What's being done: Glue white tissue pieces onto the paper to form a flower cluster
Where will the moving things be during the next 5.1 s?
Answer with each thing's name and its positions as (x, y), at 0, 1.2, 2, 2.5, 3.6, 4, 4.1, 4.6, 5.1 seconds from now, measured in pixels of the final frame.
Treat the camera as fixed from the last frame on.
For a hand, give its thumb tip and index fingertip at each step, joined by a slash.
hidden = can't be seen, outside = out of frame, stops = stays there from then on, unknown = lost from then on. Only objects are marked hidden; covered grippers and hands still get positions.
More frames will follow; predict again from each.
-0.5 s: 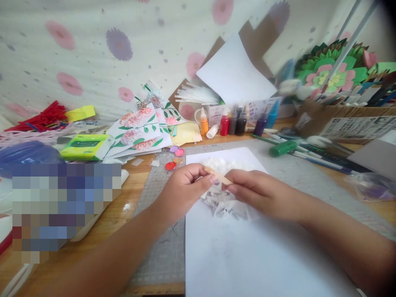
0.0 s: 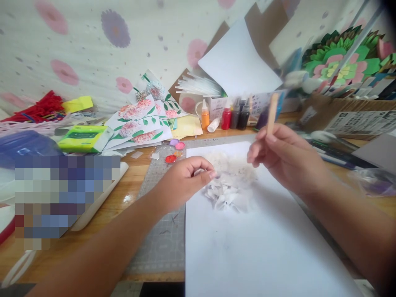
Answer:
pointed wooden stick: (271, 122) (245, 186) (246, 187) (249, 187) (250, 187) (250, 185) stops
crumpled white tissue piece: hidden hidden (216, 222) (219, 226) (226, 216) (236, 232) (238, 235) (225, 218) (224, 218)
left hand: (217, 173)/(212, 176) (215, 219)/(234, 215) (213, 211)/(219, 216) (226, 215)/(224, 216) (230, 221)/(227, 217) (225, 221)/(233, 219) (237, 231)/(234, 215) (223, 223)/(216, 222) (237, 230)/(227, 220)
right hand: (266, 135)/(260, 140) (241, 203)/(250, 209) (244, 196)/(235, 205) (245, 196)/(236, 205) (247, 196)/(238, 207) (246, 194)/(240, 205) stops

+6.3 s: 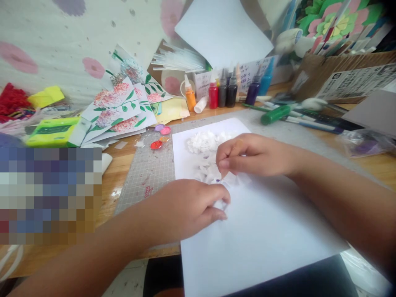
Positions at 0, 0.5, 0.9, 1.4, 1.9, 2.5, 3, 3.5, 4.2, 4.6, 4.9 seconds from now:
pointed wooden stick: (231, 158) (231, 158) (232, 158) (239, 162) (244, 159) (235, 175) (232, 174) (230, 171) (288, 92) (266, 113) (255, 136)
crumpled white tissue piece: (220, 205) (220, 220) (219, 209) (216, 186) (219, 181) hidden hidden hidden hidden hidden hidden
left hand: (223, 215)/(225, 210) (224, 230)/(219, 229) (220, 218)/(204, 213) (214, 183)/(208, 185) (217, 178)/(212, 180) (213, 178)/(210, 182) (208, 169)/(207, 170) (202, 158)/(202, 156) (201, 157)/(202, 151) (232, 213)/(223, 188) (204, 164)/(209, 157)
right hand: (221, 166)/(228, 178) (221, 167)/(226, 179) (221, 169)/(225, 178) (235, 171)/(226, 179) (233, 168)/(237, 178) (229, 180)/(224, 187) (222, 179)/(226, 184) (220, 178)/(227, 182) (286, 69)/(280, 103) (240, 121)/(238, 124) (235, 144)/(234, 149)

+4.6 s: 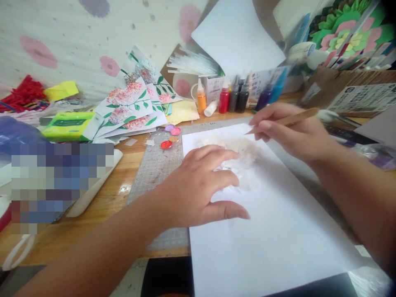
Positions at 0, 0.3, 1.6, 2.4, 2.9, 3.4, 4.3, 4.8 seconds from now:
pointed wooden stick: (285, 121) (270, 142) (252, 151) (251, 138) (244, 142) (238, 143) (231, 159) (238, 146)
flat white tissue strip: hidden hidden (213, 154) (207, 158) (206, 156) (211, 147) (203, 141) (205, 142)
left hand: (247, 217)/(235, 192) (219, 166)/(224, 160) (212, 158)/(215, 157) (199, 160)/(194, 165) (201, 156)/(202, 161) (209, 148)/(202, 159) (196, 137)/(188, 150) (194, 144)/(186, 154)
right hand: (257, 126)/(254, 130) (249, 149)/(245, 154) (229, 155)/(232, 158) (232, 137)/(227, 144) (224, 147)/(230, 151) (221, 146)/(219, 142) (224, 155)/(224, 160) (228, 146)/(225, 147)

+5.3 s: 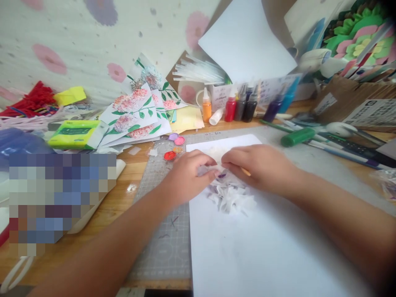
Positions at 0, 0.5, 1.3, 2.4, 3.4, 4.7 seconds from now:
pointed wooden stick: (240, 167) (250, 159) (239, 166) (251, 154) (241, 170) (339, 112)
left hand: (218, 172)/(215, 167) (217, 167)/(215, 177) (222, 170)/(219, 174) (207, 169)/(201, 168) (226, 172)/(221, 170) (196, 145)/(196, 147)
right hand: (227, 167)/(227, 167) (240, 149)/(242, 160) (225, 170)/(232, 173) (236, 152)/(246, 149) (232, 177)/(238, 175) (318, 102)/(332, 114)

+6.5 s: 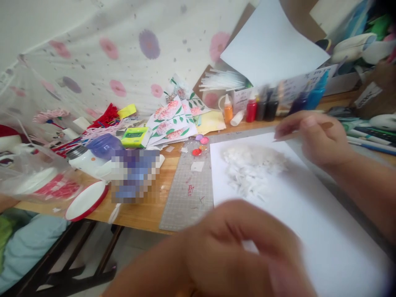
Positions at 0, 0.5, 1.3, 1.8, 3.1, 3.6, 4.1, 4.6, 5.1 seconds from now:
pointed wooden stick: (303, 132) (282, 143) (279, 144) (281, 143) (282, 144) (284, 145) (282, 145) (259, 158) (258, 161)
right hand: (304, 119)/(280, 132) (291, 128)/(261, 140) (278, 133)/(258, 144) (278, 132)/(259, 143) (278, 137)/(260, 144) (275, 138)/(262, 146) (273, 137)/(266, 148) (249, 164)/(253, 164) (249, 166)/(250, 166)

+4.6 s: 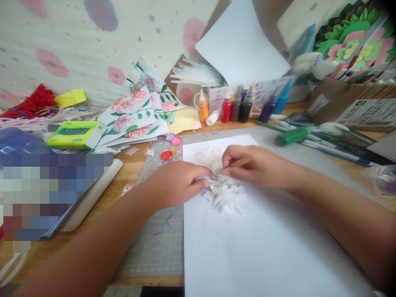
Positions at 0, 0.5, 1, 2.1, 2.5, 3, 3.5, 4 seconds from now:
pointed wooden stick: (235, 166) (233, 168) (230, 167) (260, 135) (233, 163) (231, 162) (234, 162) (230, 165)
left hand: (205, 181)/(213, 182) (203, 181)/(207, 184) (201, 174)/(200, 182) (204, 172)/(205, 170) (206, 174)/(196, 183) (206, 173)/(199, 183) (206, 178)/(210, 180) (209, 178)/(211, 176)
right hand: (224, 173)/(228, 173) (225, 174)/(226, 175) (219, 174)/(221, 177) (264, 122)/(244, 139) (220, 169)/(229, 172) (219, 170)/(227, 174) (221, 169)/(231, 174) (219, 171)/(223, 172)

